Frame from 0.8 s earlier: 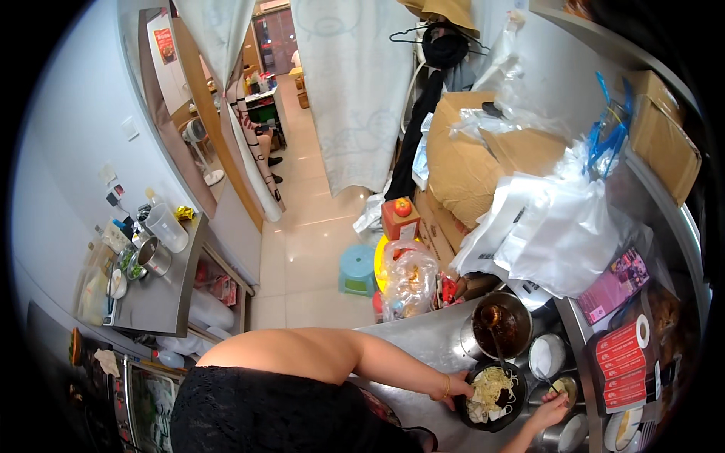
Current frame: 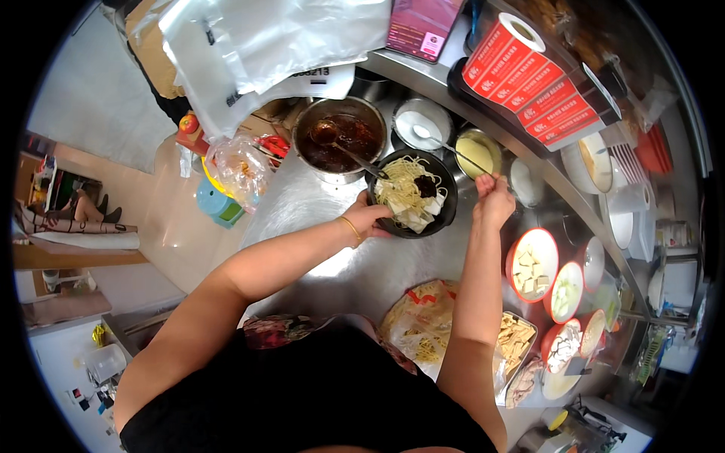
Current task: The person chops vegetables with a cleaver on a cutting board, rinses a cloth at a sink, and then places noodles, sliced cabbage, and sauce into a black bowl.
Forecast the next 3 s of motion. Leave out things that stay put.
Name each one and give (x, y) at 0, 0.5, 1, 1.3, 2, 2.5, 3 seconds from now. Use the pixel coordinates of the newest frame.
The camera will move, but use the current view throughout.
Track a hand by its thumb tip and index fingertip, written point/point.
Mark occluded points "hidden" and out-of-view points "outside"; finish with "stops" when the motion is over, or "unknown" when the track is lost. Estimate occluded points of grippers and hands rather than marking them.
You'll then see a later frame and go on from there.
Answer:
black bowl of noodles: (412, 194) (428, 194) (423, 187) (435, 198) (462, 212) (473, 210) (468, 276)
long metal seasoning spoon: (455, 152) (477, 164) (496, 176) (521, 194) (530, 201) (535, 213) hidden
left hand: (389, 208)/(378, 190) (411, 209)/(398, 187) (408, 205)/(389, 183) (415, 214)/(402, 191) (443, 228)/(429, 205) (459, 224)/(443, 203) (432, 297)/(429, 251)
right hand: (505, 173)/(494, 171) (516, 192)/(509, 190) (518, 179)/(509, 174) (545, 201)/(537, 194) (559, 216)/(551, 214) (575, 242)/(569, 235) (475, 319)/(495, 292)

